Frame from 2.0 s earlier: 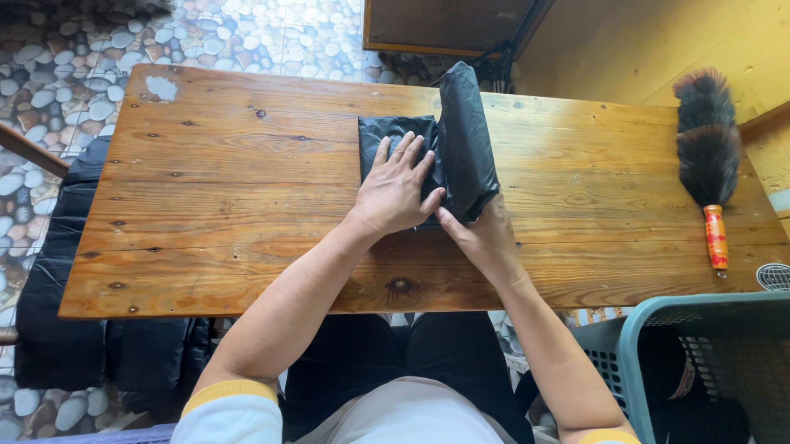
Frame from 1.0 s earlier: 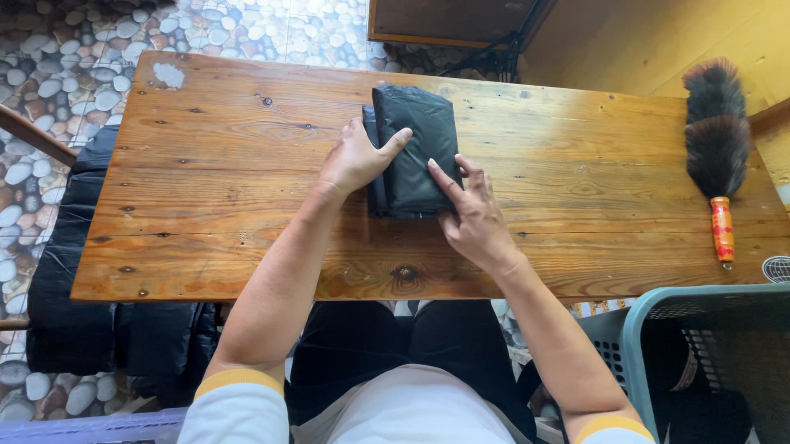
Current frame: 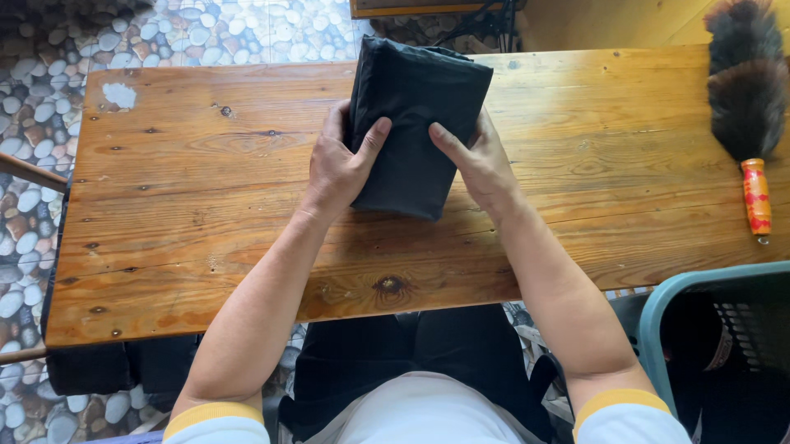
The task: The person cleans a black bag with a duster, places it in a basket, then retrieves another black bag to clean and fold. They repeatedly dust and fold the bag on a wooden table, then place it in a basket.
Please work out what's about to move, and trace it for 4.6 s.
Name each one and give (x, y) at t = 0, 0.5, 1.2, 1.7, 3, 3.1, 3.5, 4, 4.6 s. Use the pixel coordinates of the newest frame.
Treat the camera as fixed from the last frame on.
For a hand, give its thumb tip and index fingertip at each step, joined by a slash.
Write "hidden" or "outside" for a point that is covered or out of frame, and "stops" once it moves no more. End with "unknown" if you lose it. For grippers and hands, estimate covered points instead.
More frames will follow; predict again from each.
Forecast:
folded black fabric bundle: (415, 127) (414, 248) (436, 190) (432, 184) (432, 170) stops
left hand: (391, 121)/(369, 104) (426, 213)/(412, 196) (378, 183)/(399, 133) (379, 151)/(400, 140) (384, 122)/(381, 129) (383, 120)/(378, 136) (385, 122)/(372, 142) (434, 169)/(390, 98) (452, 193)/(400, 119)
right hand: (425, 124)/(442, 103) (397, 189)/(399, 141) (460, 127)/(471, 145) (464, 124)/(471, 139) (399, 111)/(413, 125) (396, 111)/(415, 132) (394, 115)/(416, 133) (393, 118)/(414, 135) (395, 123)/(410, 136)

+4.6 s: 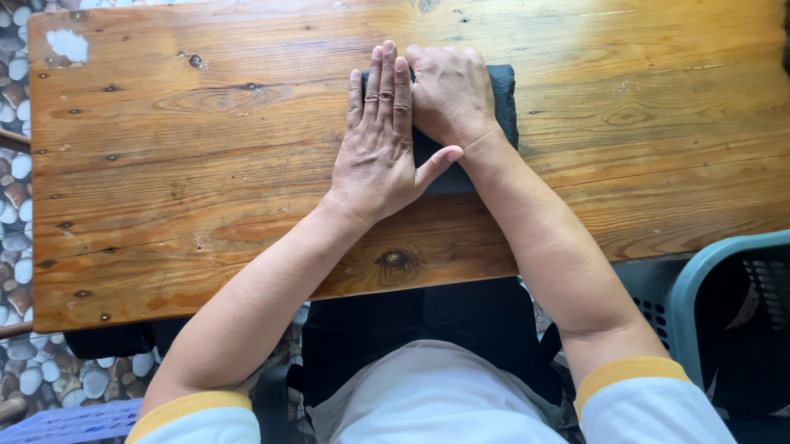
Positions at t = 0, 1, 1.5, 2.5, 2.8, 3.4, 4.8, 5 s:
folded black fabric bundle: (439, 131) (439, 133) (414, 106) (368, 25) (355, 13) (359, 9) (363, 20) (366, 24)
left hand: (464, 151)/(401, 62) (394, 75)/(388, 92) (361, 54)/(358, 70) (267, 27)/(282, 22) (250, 23)/(270, 20) (248, 25)/(269, 16) (257, 21)/(274, 21) (263, 22)/(278, 20)
right hand: (396, 67)/(414, 82) (399, 60)/(421, 78) (464, 6)/outside (366, 88)/(366, 64) (356, 90)/(350, 78) (348, 106)/(341, 112) (419, 29)/(390, 34) (465, 6)/(418, 21)

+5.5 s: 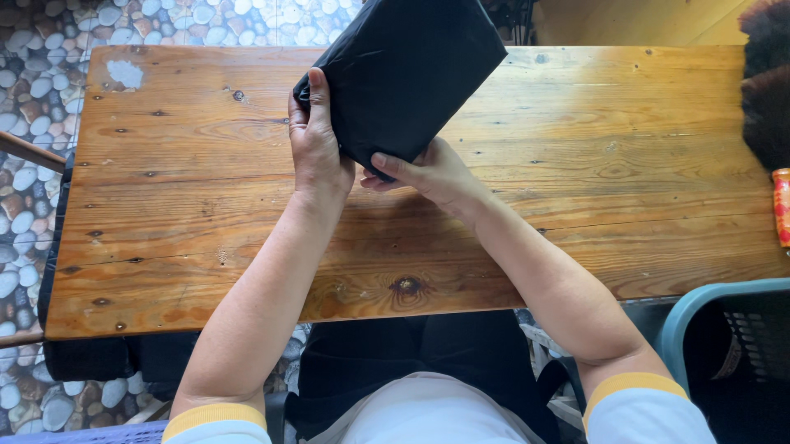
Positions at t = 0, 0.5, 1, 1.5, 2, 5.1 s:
folded black fabric bundle: (400, 76) (429, 142) (446, 170) (439, 171) (438, 173) hidden
left hand: (313, 75)/(321, 73) (381, 95)/(375, 99) (404, 111)/(403, 131) (398, 106)/(392, 129) (431, 148)/(399, 89) outside
right hand: (372, 161)/(366, 154) (477, 128)/(450, 96) (414, 134)/(425, 107) (404, 130)/(421, 118) (399, 127)/(424, 135) unknown

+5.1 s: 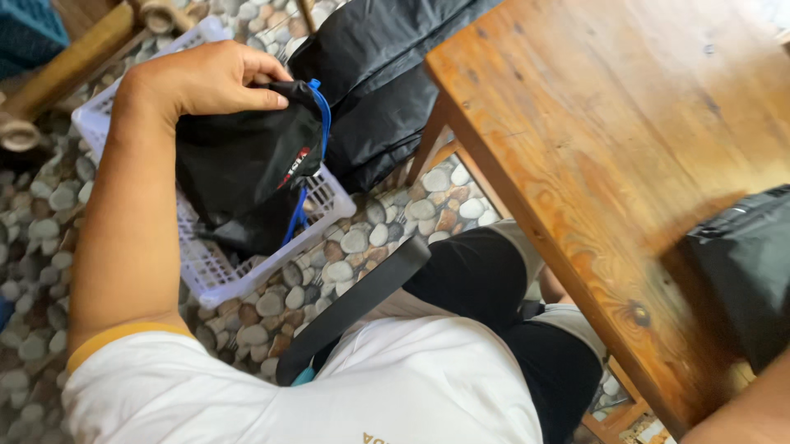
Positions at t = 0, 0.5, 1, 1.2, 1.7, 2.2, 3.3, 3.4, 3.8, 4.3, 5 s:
black pouch with blue zipper: (247, 154) (725, 185) (722, 228) (724, 227) (739, 216) (760, 211) (775, 174) outside outside outside outside
left hand: (282, 103)/(289, 93) outside outside/(789, 120) (780, 157)/(723, 128) (782, 139)/(753, 147) outside outside outside outside outside outside

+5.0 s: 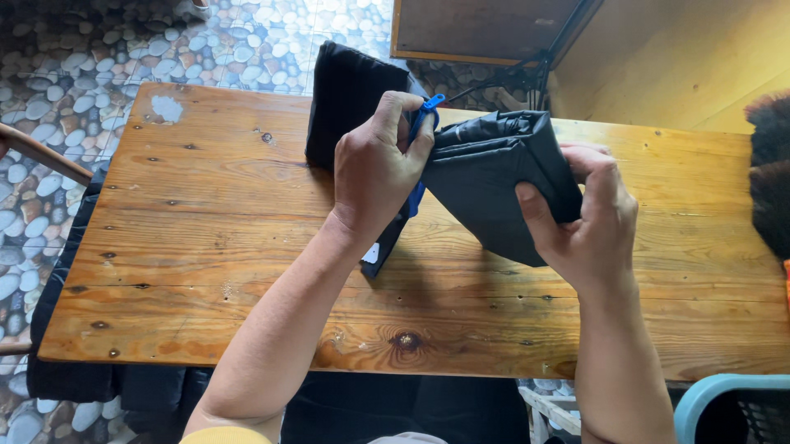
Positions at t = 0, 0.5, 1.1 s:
right hand: (523, 189)/(564, 159) (503, 191)/(536, 142) (507, 198)/(539, 160)

